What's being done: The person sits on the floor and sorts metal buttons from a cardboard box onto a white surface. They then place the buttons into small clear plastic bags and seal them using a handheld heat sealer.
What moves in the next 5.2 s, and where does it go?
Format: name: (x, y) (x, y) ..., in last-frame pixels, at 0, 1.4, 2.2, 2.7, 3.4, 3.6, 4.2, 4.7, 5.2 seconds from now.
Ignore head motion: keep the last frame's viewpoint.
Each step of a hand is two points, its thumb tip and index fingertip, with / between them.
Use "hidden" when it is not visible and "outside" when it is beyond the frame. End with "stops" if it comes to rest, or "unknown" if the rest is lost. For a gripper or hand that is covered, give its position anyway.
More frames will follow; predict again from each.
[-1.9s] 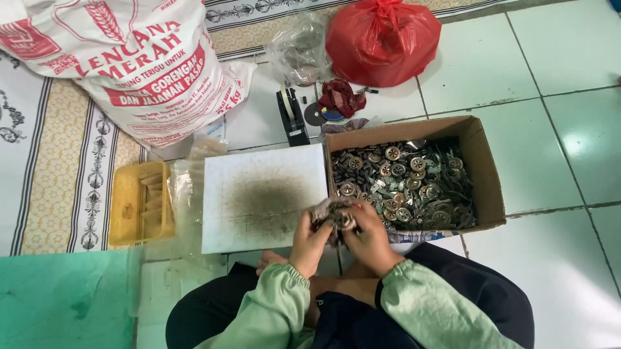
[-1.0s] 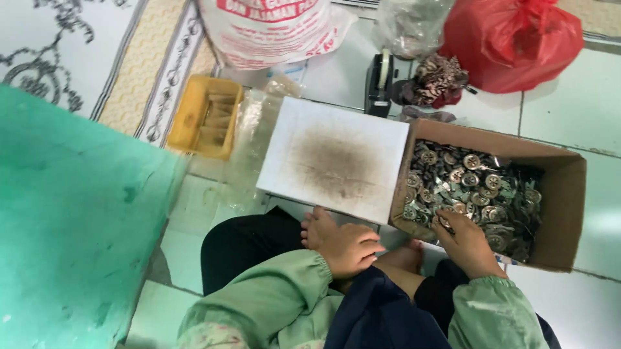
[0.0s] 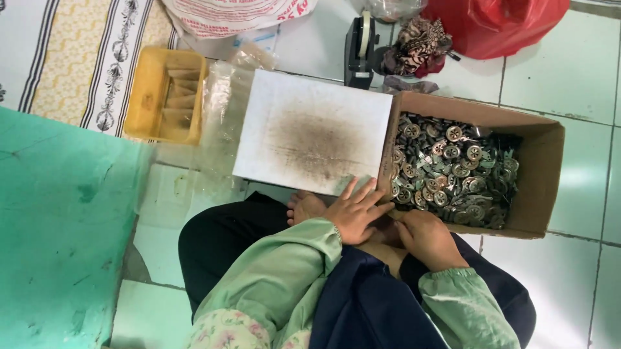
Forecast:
round metal button: hidden (386, 148) (346, 133) stops
left hand: (374, 229)/(391, 204) (361, 192)/(371, 173) (346, 162)/(351, 140) (405, 185)/(410, 173) (385, 172)/(393, 160) (331, 166)/(339, 149) (334, 170)/(338, 148) (410, 196)/(416, 187) (415, 198)/(417, 186)
right hand: (397, 223)/(399, 223) (391, 149)/(393, 139) (362, 143)/(360, 136) (451, 160)/(456, 148) (415, 162)/(419, 156) (354, 156)/(356, 149) (345, 147)/(350, 138) (440, 186)/(439, 178) (432, 186)/(432, 181)

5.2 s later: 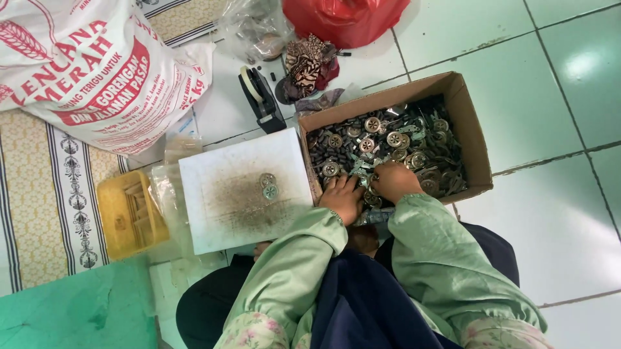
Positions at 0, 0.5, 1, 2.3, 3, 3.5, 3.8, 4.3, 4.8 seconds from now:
round metal button: hidden hidden hidden hidden hidden (381, 174) (324, 217) (273, 200) (275, 202)
left hand: (363, 202)/(364, 188) (344, 210)/(350, 196) (264, 225)/(259, 206) (368, 211)/(369, 201) (373, 206)/(368, 197) (358, 239)/(356, 223) (295, 245)/(292, 229) (275, 226)/(271, 207) (286, 232)/(282, 217)
right hand: (375, 182)/(377, 175) (368, 178)/(369, 173) (270, 202)/(271, 192) (402, 186)/(398, 176) (390, 192)/(386, 181) (386, 183)/(387, 177) (335, 217)/(330, 211) (281, 204)/(280, 188) (291, 222)/(286, 212)

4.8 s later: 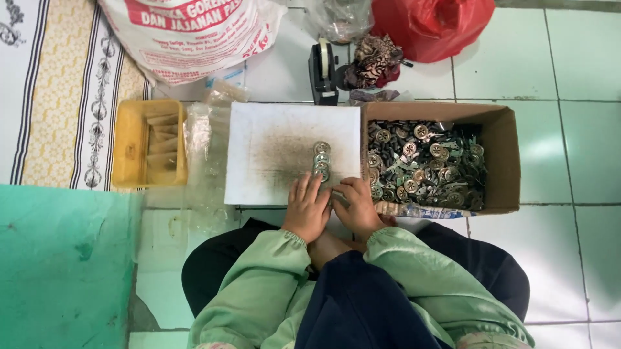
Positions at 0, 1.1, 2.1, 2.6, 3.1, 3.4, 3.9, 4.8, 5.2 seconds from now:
left hand: (329, 206)/(329, 190) (406, 207)/(400, 194) (321, 201)/(319, 185) (322, 205)/(326, 186) (390, 224)/(397, 208) (413, 205)/(408, 191) (407, 198)/(402, 189) (417, 197)/(412, 188) (412, 193)/(411, 185)
right hand: (336, 198)/(335, 186) (412, 187)/(411, 178) (328, 182)/(333, 169) (343, 203)/(342, 193) (417, 200)/(414, 188) (450, 185)/(447, 178) (437, 191)/(439, 185) (434, 187)/(424, 179) (456, 177)/(448, 166)

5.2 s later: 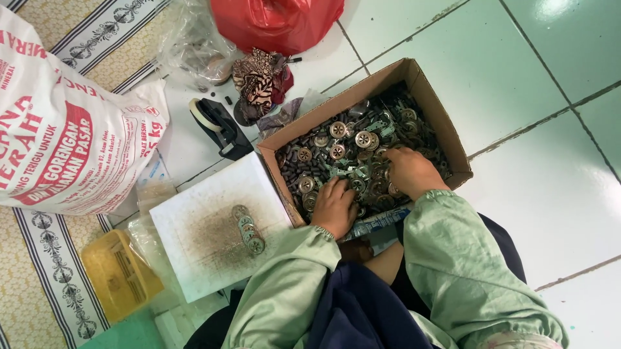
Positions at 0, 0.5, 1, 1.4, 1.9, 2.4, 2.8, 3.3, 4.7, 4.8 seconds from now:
round metal button: hidden hidden hidden (346, 217) (288, 257) (256, 213) stops
left hand: (356, 204)/(353, 194) (356, 194)/(359, 177) (351, 203)/(349, 200) (340, 223)/(338, 216) (277, 267)/(272, 261) (255, 255)/(254, 250) (284, 261)/(273, 253) (355, 231)/(351, 220) (385, 193)/(382, 190) (385, 195)/(380, 191)
right hand: (394, 164)/(385, 151) (383, 172)/(378, 160) (380, 180)/(376, 170) (353, 212)/(346, 206) (302, 246)/(300, 239) (262, 210)/(263, 201) (285, 230)/(280, 223) (408, 177)/(411, 164) (405, 170)/(398, 157) (401, 174)/(397, 157)

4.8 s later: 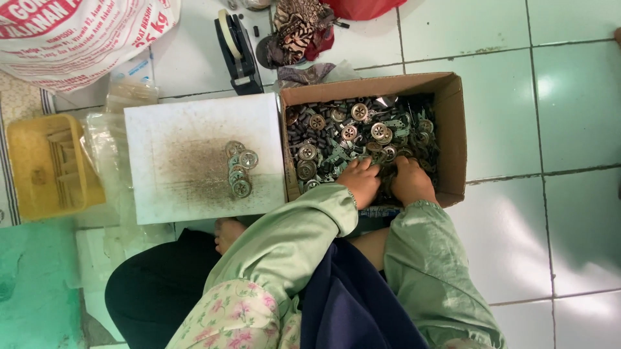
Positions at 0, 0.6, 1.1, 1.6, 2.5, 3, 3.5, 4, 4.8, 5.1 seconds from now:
round metal button: hidden (394, 174) (292, 201) (256, 175) stops
round metal button: hidden hidden hidden hidden hidden hidden hidden (368, 174) (261, 184) (262, 182)
left hand: (376, 190)/(371, 186) (366, 203)/(370, 190) (252, 229)/(253, 216) (248, 208)/(242, 189) (297, 235)/(298, 213) (366, 219)/(369, 201) (373, 191)/(370, 177) (346, 212)/(346, 193) (250, 216)/(243, 195) (256, 213)/(249, 191)
right hand: (398, 178)/(398, 161) (394, 180)/(395, 173) (300, 202)/(304, 196) (266, 179)/(270, 173) (308, 222)/(305, 208) (397, 185)/(400, 176) (385, 169)/(395, 153) (371, 178)/(375, 172) (264, 186)/(269, 175) (268, 185)/(274, 171)

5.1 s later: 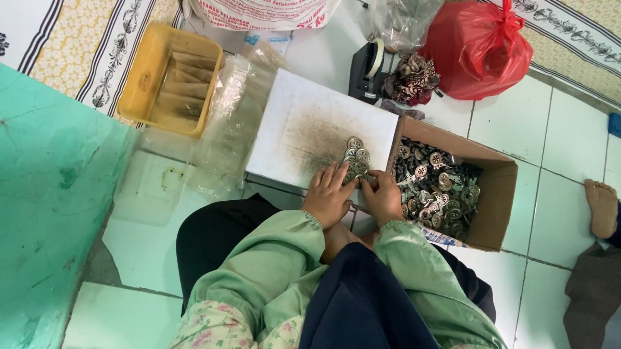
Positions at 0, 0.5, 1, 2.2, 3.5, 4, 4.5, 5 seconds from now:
round metal button: hidden hidden hidden hidden hidden hidden (450, 215) (408, 213)
left hand: (350, 201)/(356, 181) (345, 196)/(348, 186) (345, 197)/(350, 186) (343, 194)/(348, 182) (426, 230)/(426, 221) (427, 234)/(425, 221) (420, 237)/(423, 221) (376, 241)/(384, 222)
right hand: (365, 182)/(372, 173) (369, 182)/(374, 173) (365, 184)/(372, 173) (357, 186)/(368, 173) (434, 222)/(434, 212) (444, 219)/(437, 212) (449, 220)/(452, 207) (407, 219)/(408, 208)

